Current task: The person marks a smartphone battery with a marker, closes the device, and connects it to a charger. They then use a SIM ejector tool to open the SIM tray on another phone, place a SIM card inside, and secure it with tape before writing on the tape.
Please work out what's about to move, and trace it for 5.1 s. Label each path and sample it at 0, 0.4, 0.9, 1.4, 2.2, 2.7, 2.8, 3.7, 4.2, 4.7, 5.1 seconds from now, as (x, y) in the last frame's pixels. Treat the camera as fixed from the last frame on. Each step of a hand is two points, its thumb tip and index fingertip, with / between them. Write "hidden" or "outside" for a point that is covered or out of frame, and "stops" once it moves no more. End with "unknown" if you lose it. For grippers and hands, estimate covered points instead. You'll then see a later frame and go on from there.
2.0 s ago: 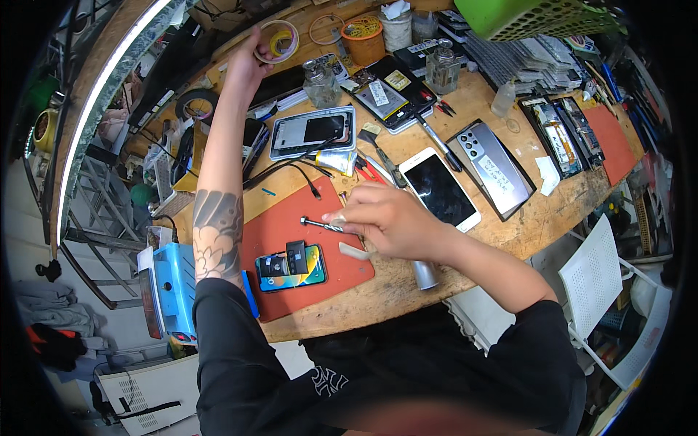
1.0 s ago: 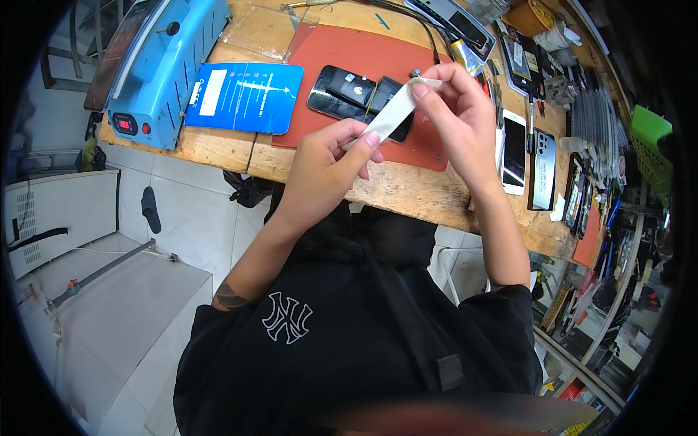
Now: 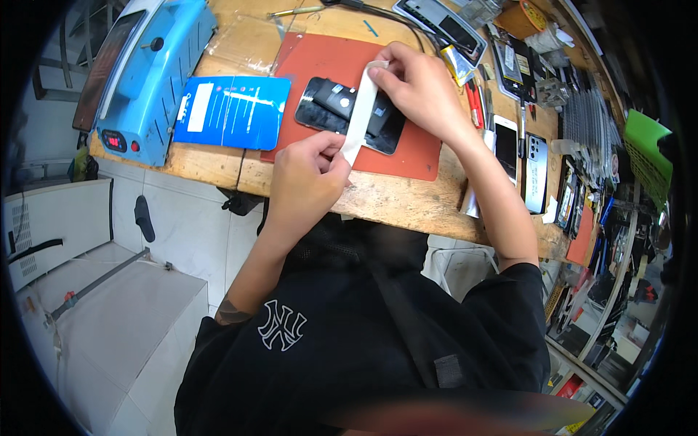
strip of masking tape: (361, 113) (356, 112) (352, 111) (356, 112) (360, 116) (359, 118) (363, 114) (363, 96) (370, 107) (346, 99) (346, 108)
black smartphone with colorful lock screen: (348, 117) (348, 117) (348, 117) (348, 117) (356, 119) (359, 116) (364, 109) (372, 98) (376, 106) (347, 107) (341, 113)
black L-shaped phone battery: (350, 107) (350, 107) (350, 107) (350, 107) (358, 111) (362, 106) (371, 99) (386, 98) (389, 104) (361, 103) (359, 109)
left hand: (341, 156)/(343, 147) (346, 155)/(340, 148) (344, 156)/(339, 149) (342, 150)/(336, 151) (348, 146)/(336, 145) (346, 143)/(329, 139) (345, 136)/(325, 129) (331, 97)/(341, 90) (362, 118)/(361, 89) (337, 98)/(346, 87) (338, 105)/(338, 89)
right hand: (374, 71)/(380, 69) (366, 69)/(374, 64) (361, 70)/(370, 66) (361, 75)/(373, 72) (357, 79)/(366, 92) (357, 111)/(362, 107) (364, 103)/(363, 103) (376, 98)/(378, 90) (373, 110)/(376, 96) (555, 152)/(554, 144) (594, 184)/(588, 180)

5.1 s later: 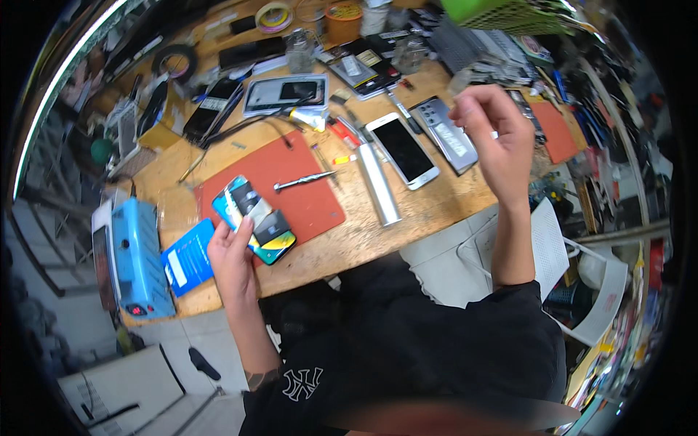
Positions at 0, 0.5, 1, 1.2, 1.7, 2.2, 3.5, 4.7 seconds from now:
silver and black marker: (401, 110) (400, 109) (387, 138) (324, 242) (288, 217) (267, 226) (266, 218) (273, 211)
black marker cap: (416, 126) (418, 127) (369, 158) (307, 267) (284, 277) (296, 280) (294, 287) (293, 288)
left hand: (246, 218)/(244, 205) (254, 219)/(250, 222) (280, 248)/(262, 234) (301, 278)/(288, 266) (256, 272)/(263, 273) (257, 271)/(262, 275) (249, 271)/(260, 278) (257, 269)/(263, 278)
right hand: (462, 100)/(458, 101) (408, 99)/(411, 92) (375, 146)/(382, 143) (303, 263)/(310, 251) (279, 234)/(269, 217) (263, 235)/(261, 220) (263, 235)/(265, 216) (267, 227)/(269, 212)

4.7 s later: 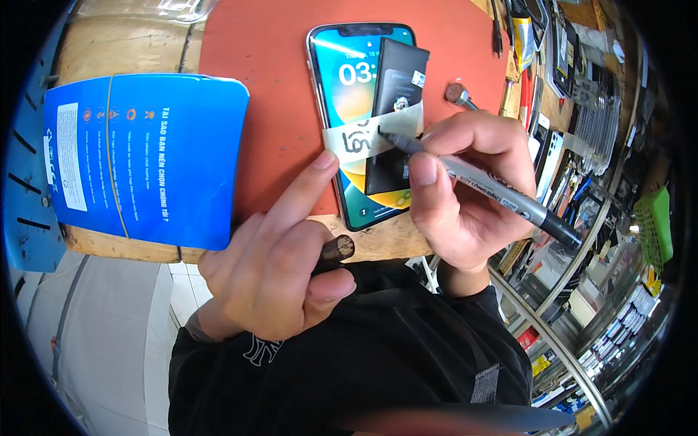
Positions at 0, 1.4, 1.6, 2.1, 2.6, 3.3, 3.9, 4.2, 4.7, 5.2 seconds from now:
silver and black marker: (485, 183) (496, 175) (503, 168) (498, 271) (492, 300) (516, 290) (467, 277) (439, 311) (523, 333) hidden
black marker cap: (334, 252) (331, 248) (332, 245) (341, 221) (405, 292) (441, 262) (434, 291) (415, 319) (516, 331) hidden
left hand: (357, 268)/(305, 236) (350, 259)/(304, 237) (350, 251)/(304, 233) (360, 225)/(346, 212) (415, 297)/(418, 281) (442, 269)/(452, 257) (432, 289)/(430, 279) (418, 323)/(399, 317) (413, 346)/(424, 317) (381, 396)/(406, 387)
right hand: (406, 162)/(436, 141) (422, 146)/(451, 132) (428, 142)/(453, 126) (436, 273)/(449, 250) (457, 331)/(470, 320) (489, 299)/(498, 289) (436, 301)/(451, 290) (412, 325)/(419, 320) (519, 333)/(528, 324) unknown

